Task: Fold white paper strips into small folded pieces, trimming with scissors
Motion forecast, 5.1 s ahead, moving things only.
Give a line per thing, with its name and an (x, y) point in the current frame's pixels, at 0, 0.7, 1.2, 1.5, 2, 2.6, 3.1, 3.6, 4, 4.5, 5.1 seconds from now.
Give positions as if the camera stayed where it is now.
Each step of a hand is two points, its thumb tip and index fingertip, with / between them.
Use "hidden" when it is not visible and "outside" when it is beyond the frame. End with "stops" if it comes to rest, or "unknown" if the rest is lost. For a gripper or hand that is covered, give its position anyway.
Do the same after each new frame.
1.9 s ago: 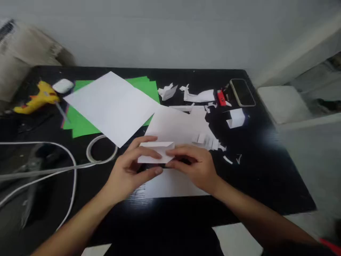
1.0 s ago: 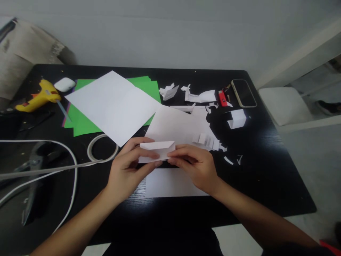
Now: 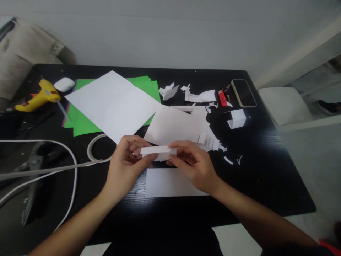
folded white paper strip: (159, 152) (160, 154) (162, 155) (166, 156) (163, 169) (159, 167) (161, 163) (162, 158) (164, 158) (170, 165) (169, 173)
left hand: (156, 153)/(145, 145) (156, 156)/(160, 155) (155, 154)/(158, 154) (159, 158)/(160, 156) (159, 164)/(167, 157) (159, 163)/(162, 160) (160, 158)/(159, 155) (155, 154)/(156, 155) (158, 158)/(158, 156) (159, 159)/(159, 154) (161, 160)/(160, 156)
right hand: (170, 159)/(168, 146) (171, 156)/(168, 150) (172, 154)/(168, 149) (170, 158)/(168, 149) (173, 154)/(162, 152) (164, 169)/(163, 148) (165, 165)/(165, 148) (166, 162)/(168, 150) (164, 164)/(165, 151) (165, 165)/(167, 152) (168, 160)/(169, 154)

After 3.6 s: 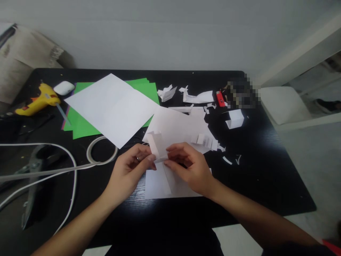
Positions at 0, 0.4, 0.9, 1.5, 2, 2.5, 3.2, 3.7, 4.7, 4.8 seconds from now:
folded white paper strip: (161, 159) (162, 159) (168, 166) (168, 174) (166, 178) (164, 180) (159, 171) (158, 169) (159, 158) (160, 158)
left hand: (154, 155)/(155, 156) (157, 159)/(157, 158) (157, 160)/(157, 156) (159, 161)/(158, 157) (158, 162)/(161, 162) (156, 160)/(160, 159) (158, 159)/(152, 156) (159, 161)/(156, 158) (160, 167)/(158, 164) (159, 165)/(158, 165)
right hand: (164, 164)/(166, 151) (163, 165)/(164, 153) (163, 166)/(166, 153) (167, 162)/(168, 156) (168, 159)/(168, 160) (168, 163)/(165, 157) (164, 165)/(168, 159) (166, 168)/(160, 162) (166, 160)/(170, 158) (166, 159)/(170, 159)

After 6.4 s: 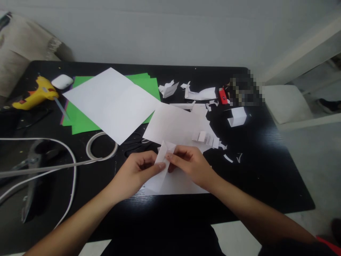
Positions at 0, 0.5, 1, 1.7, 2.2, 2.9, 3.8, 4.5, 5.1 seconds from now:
folded white paper strip: (161, 164) (162, 179) (160, 176) (160, 178) (168, 169) (166, 160) (165, 156) stops
left hand: (166, 163)/(163, 171) (164, 159)/(161, 167) (158, 154)/(157, 160) (160, 154)/(154, 150) (156, 162)/(160, 152) (159, 160)/(158, 160) (158, 160)/(157, 147) (158, 156)/(160, 162) (164, 163)/(166, 162)
right hand: (163, 157)/(167, 163) (159, 173)/(167, 176) (158, 170)/(164, 176) (166, 159)/(162, 150) (167, 158)/(166, 155) (165, 161)/(166, 157) (165, 159)/(168, 156) (162, 164)/(167, 159) (166, 153)/(171, 156)

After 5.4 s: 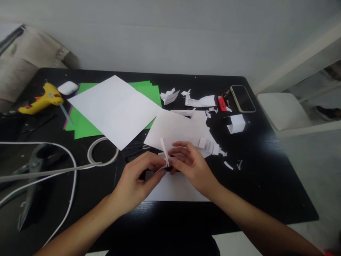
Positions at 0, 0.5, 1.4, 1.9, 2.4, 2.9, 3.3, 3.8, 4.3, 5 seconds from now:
folded white paper strip: (165, 157) (160, 163) (167, 175) (163, 167) (172, 172) (171, 175) (165, 183) (157, 174) (159, 166) (160, 158)
left hand: (164, 170)/(166, 168) (161, 170)/(169, 164) (163, 162)/(155, 158) (159, 159)/(155, 156) (166, 171)/(163, 159) (166, 167)/(162, 159) (163, 165)/(160, 156) (158, 160)/(153, 160) (162, 172)/(164, 161) (157, 163)/(160, 153)
right hand: (168, 159)/(173, 146) (167, 169)/(169, 156) (168, 161)/(169, 157) (169, 161)/(172, 151) (168, 162)/(171, 159) (168, 166)/(159, 162) (174, 162)/(162, 158) (173, 170)/(164, 154) (170, 165)/(166, 149) (174, 156)/(172, 144)

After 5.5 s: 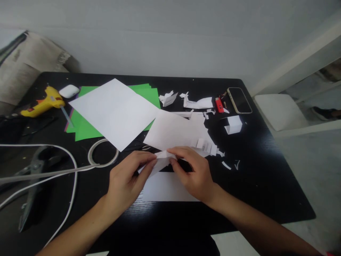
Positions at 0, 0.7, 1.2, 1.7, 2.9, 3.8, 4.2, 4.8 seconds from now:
folded white paper strip: (160, 161) (162, 167) (163, 169) (162, 172) (158, 184) (157, 186) (156, 187) (153, 188)
left hand: (153, 163)/(158, 159) (159, 170)/(163, 164) (158, 166)/(166, 163) (157, 165)/(160, 163) (161, 168)/(160, 171) (162, 168)/(162, 170) (162, 168)/(161, 171) (162, 168)/(160, 172)
right hand: (174, 160)/(166, 152) (171, 160)/(164, 160) (169, 163)/(164, 162) (171, 163)/(165, 157) (173, 175)/(159, 162) (170, 167)/(160, 163) stops

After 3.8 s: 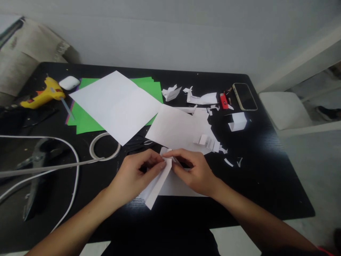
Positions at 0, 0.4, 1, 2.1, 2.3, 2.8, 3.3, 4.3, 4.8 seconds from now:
folded white paper strip: (159, 181) (158, 182) (155, 182) (156, 185) (158, 190) (171, 187) (166, 187) stops
left hand: (164, 163)/(164, 165) (164, 163)/(163, 166) (164, 163)/(162, 167) (162, 165)/(159, 169) (163, 168)/(160, 172) (159, 165)/(165, 163) (155, 176)/(164, 179) (153, 181)/(166, 182) (160, 163)/(158, 174)
right hand: (173, 163)/(163, 158) (173, 163)/(162, 158) (171, 164)/(163, 159) (168, 166)/(163, 162) (164, 170)/(162, 166) (168, 167)/(164, 165) (168, 171)/(165, 167) (164, 180)/(162, 175) (168, 166)/(168, 159)

